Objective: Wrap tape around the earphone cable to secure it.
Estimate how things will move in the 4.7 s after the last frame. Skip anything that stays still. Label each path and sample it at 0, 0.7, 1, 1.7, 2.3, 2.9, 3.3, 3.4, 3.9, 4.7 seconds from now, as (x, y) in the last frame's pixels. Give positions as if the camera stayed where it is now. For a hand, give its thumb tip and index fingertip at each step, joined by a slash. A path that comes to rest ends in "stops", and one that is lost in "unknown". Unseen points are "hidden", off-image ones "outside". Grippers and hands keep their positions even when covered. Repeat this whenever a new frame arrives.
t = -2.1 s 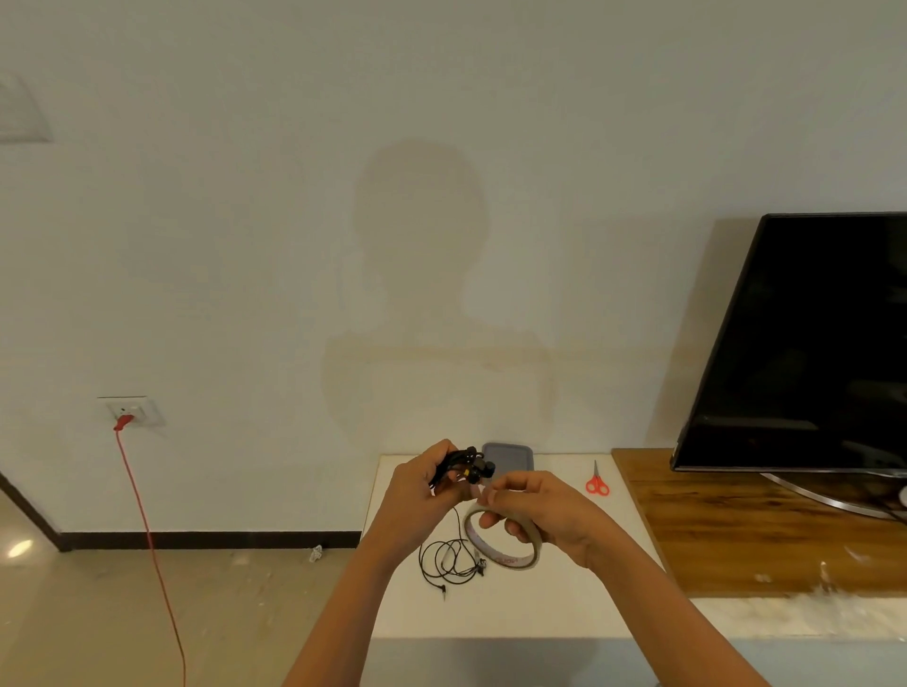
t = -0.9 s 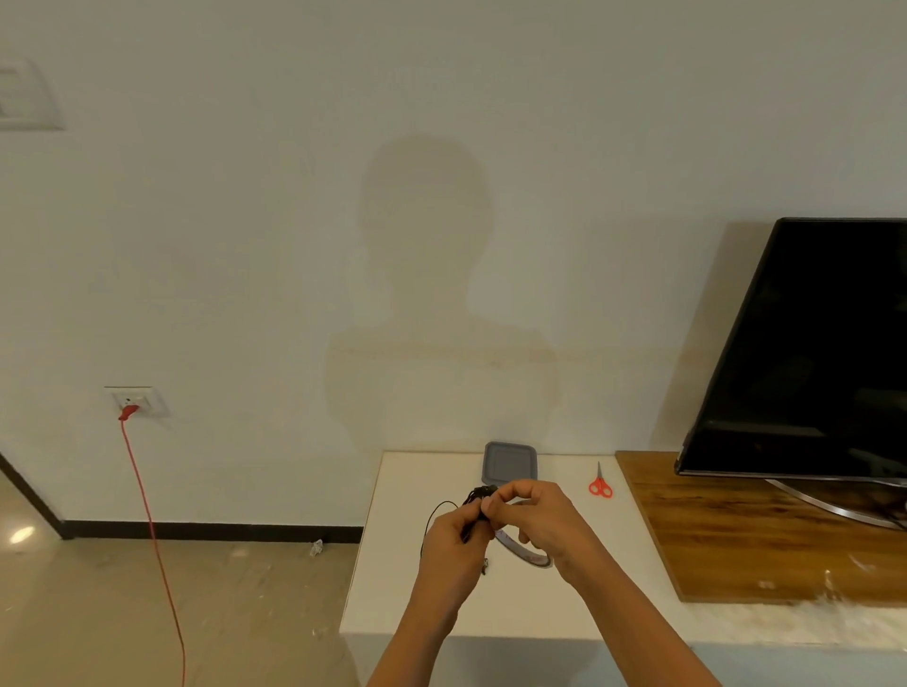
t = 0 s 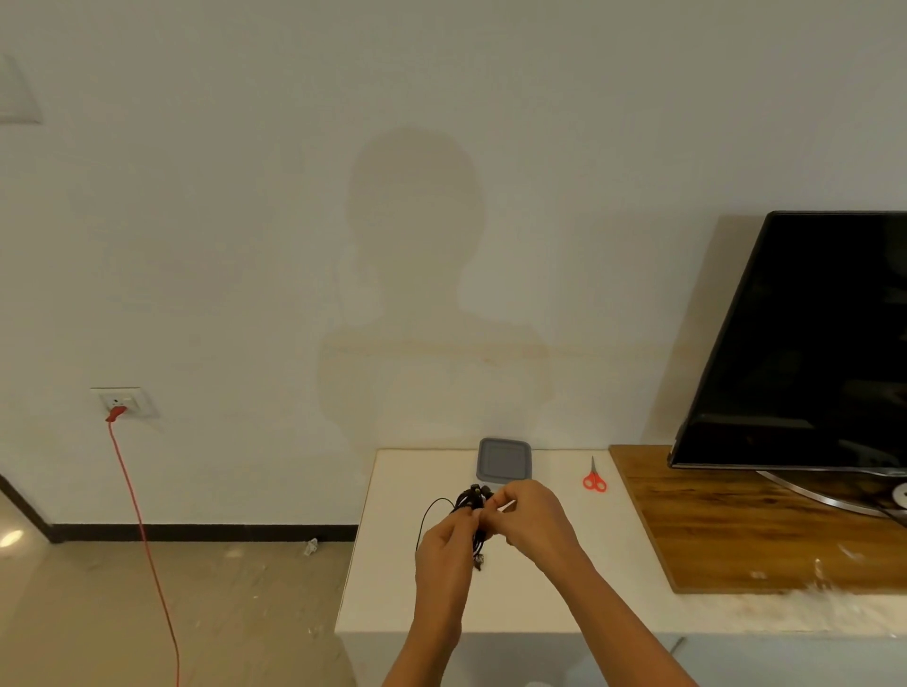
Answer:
black earphones: (473, 510) (477, 532) (454, 524) (477, 531) (485, 523) (494, 541) stops
roll of clear tape: (506, 507) (522, 542) (501, 541) (513, 530) (529, 536) (556, 540) (547, 549) stops
red-handled scissors: (594, 479) (594, 479) (594, 479) (594, 479) (594, 479) (594, 479) (594, 479) (594, 479) (596, 548) (548, 601)
left hand: (472, 511)/(491, 507) (474, 524)/(491, 519) (453, 509)/(467, 506) (482, 524)/(485, 525) (498, 522)/(494, 516) (506, 545)/(508, 538) stops
right hand: (471, 510)/(481, 514) (470, 522)/(497, 518) (499, 517)/(493, 507) (508, 525)/(506, 523) (520, 519)/(521, 517) (534, 552)/(541, 550) (562, 493)/(573, 485) (577, 488)/(589, 471) (589, 553)/(606, 554) (539, 606)/(541, 599)

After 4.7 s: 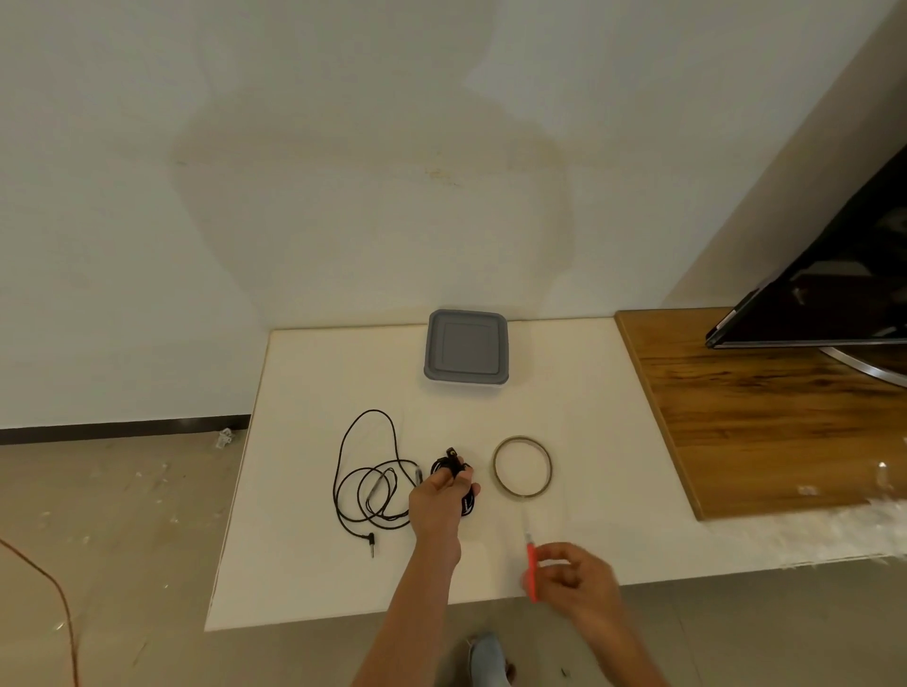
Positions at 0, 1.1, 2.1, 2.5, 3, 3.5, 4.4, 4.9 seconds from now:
black earphones: (452, 473) (443, 468) (387, 592) outside outside outside outside outside
red-handled scissors: (531, 562) (495, 518) outside stops
left hand: (469, 475)/(467, 466) (451, 467)/(454, 454) (430, 581)/(450, 534) outside outside outside/(462, 646) outside outside
right hand: (519, 581)/(522, 565) (492, 525)/(509, 524) (445, 610)/outside outside outside outside outside outside

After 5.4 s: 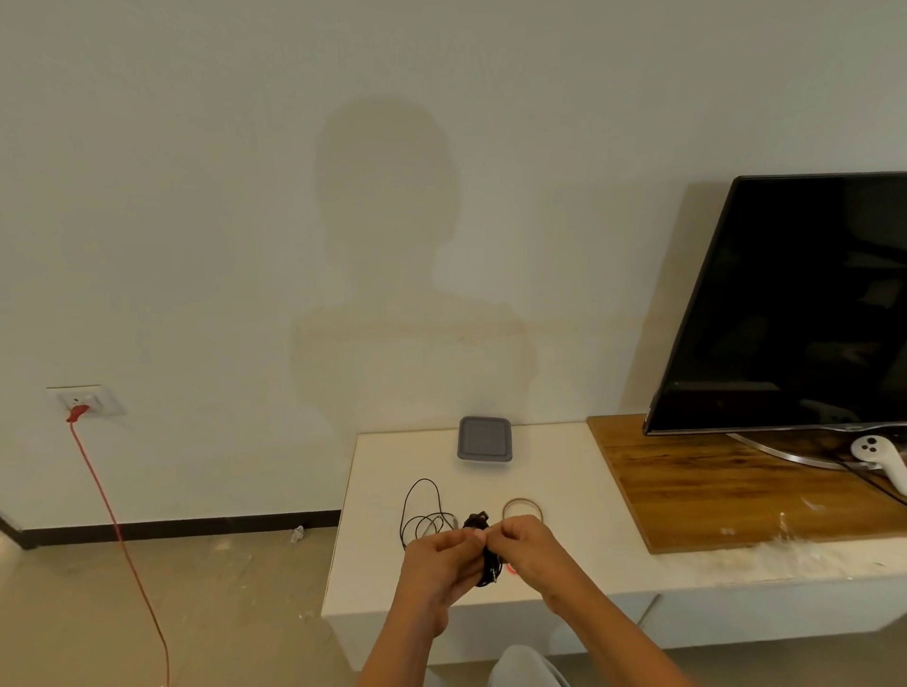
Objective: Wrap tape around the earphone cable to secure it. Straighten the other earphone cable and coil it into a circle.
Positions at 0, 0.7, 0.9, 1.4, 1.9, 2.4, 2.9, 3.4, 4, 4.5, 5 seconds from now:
black earphones: (483, 547) (479, 544) (475, 543) (471, 532) (481, 543) (490, 547) (487, 555) (483, 555) (435, 547) (374, 566) (370, 563)
left hand: (483, 541)/(484, 541) (479, 540)/(483, 548) (473, 538)/(477, 542) (479, 538)/(486, 538) (477, 529)/(490, 538) (485, 531)/(493, 533) (480, 530)/(488, 534) (477, 545)/(486, 539) (415, 553)/(431, 555) (367, 567)/(374, 578) (423, 574)/(419, 586)
right hand: (483, 531)/(489, 557) (479, 537)/(469, 548) (467, 558)/(456, 535) (482, 531)/(469, 531) (490, 533)/(485, 530) (489, 524)/(496, 536) (486, 535)/(483, 554) (482, 547)/(476, 567) (490, 569)/(488, 553) (504, 590)/(503, 573) (432, 556)/(444, 531)

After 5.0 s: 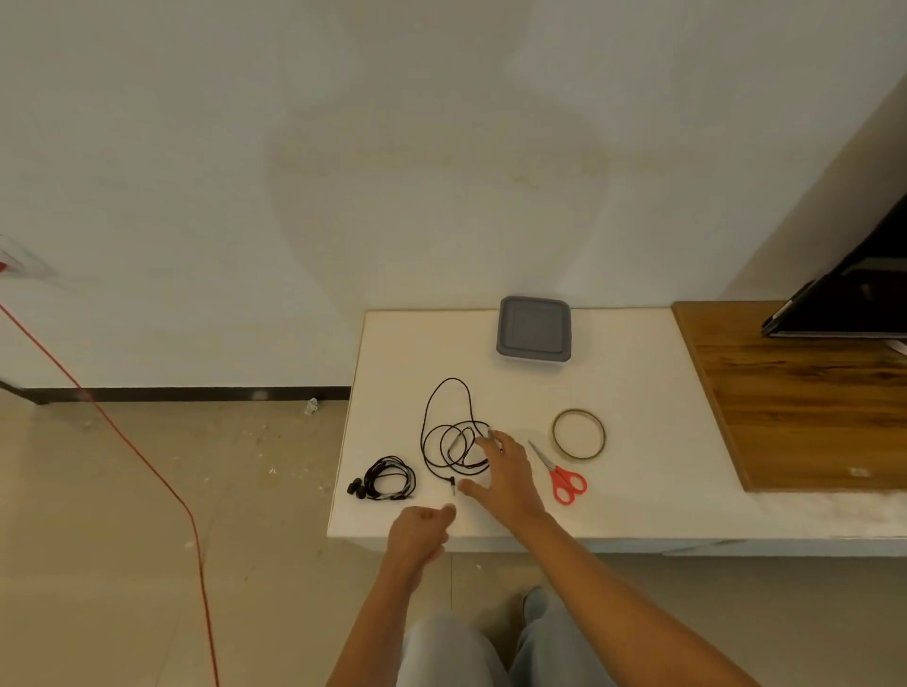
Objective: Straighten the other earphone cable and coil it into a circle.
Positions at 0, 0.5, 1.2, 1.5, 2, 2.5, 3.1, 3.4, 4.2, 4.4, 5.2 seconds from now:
black earphones with gray splitter: (455, 438) (475, 427) (687, 473) (637, 377) (625, 408) (739, 367) (829, 214) (721, 276) (638, 311) (621, 444) (598, 287)
left hand: (450, 506)/(445, 520) (483, 393)/(487, 376) (468, 280)/(486, 350) unknown
right hand: (461, 480)/(476, 447) (500, 370)/(490, 381) (633, 305)/(599, 333) (641, 382)/(608, 416) (696, 342)/(670, 355) (832, 256)/(731, 349) outside outside (699, 314)/(689, 297) (694, 336)/(693, 304) (861, 239)/(814, 261)

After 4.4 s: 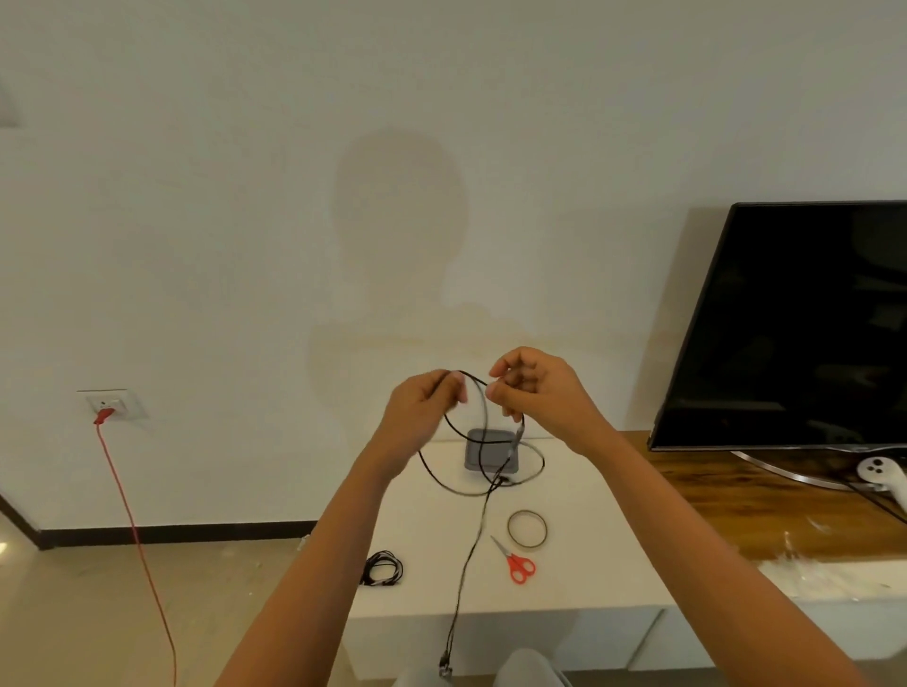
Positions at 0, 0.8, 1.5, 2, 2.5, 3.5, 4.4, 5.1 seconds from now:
black earphones with gray splitter: (485, 439) (474, 387) (445, 389) (447, 365) (447, 363) (421, 375) (415, 370) (377, 348)
left hand: (452, 371)/(462, 396) (417, 393)/(412, 428) (352, 322)/(380, 338) (345, 295)/(372, 319) (347, 290)/(372, 313) (309, 291)/(335, 308) (322, 255)/(347, 279) (259, 249)/(290, 271)
right hand: (490, 393)/(493, 387) (546, 370)/(538, 377) (506, 419)/(501, 431) (511, 399)/(504, 413) (514, 398)/(508, 413) (513, 437)/(520, 457) (500, 471)/(490, 472) (516, 479)/(509, 461)

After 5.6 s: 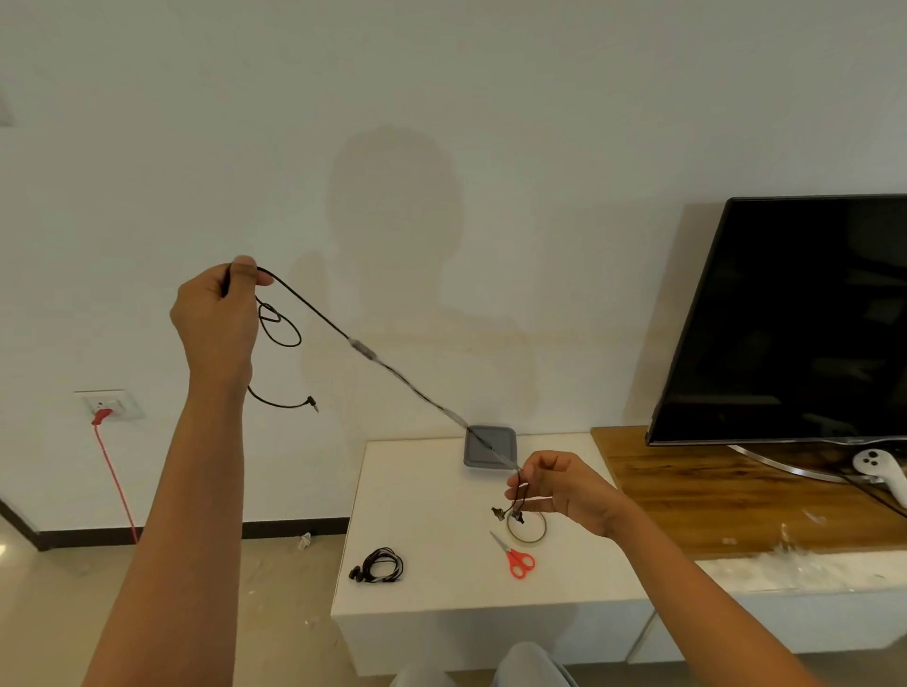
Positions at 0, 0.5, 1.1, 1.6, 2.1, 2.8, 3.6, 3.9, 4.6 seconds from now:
black earphones with gray splitter: (364, 351) (376, 369) (425, 505) (445, 480) (449, 424) (439, 448) (441, 432) (420, 435) (408, 416)
left hand: (243, 253)/(276, 274) (268, 282)/(292, 302) (407, 455)/(420, 465) (405, 445)/(413, 467) (405, 425)/(404, 460) (395, 384)/(408, 392) (430, 389)/(447, 412) (415, 388)/(443, 405) (411, 376)/(439, 379)
right hand: (519, 474)/(518, 482) (540, 491)/(534, 504) (492, 526)/(493, 511) (489, 458)/(484, 463) (457, 418)/(447, 425) (452, 473)/(441, 482) (453, 423)/(451, 441) (465, 463)/(470, 501) (442, 469)/(451, 503)

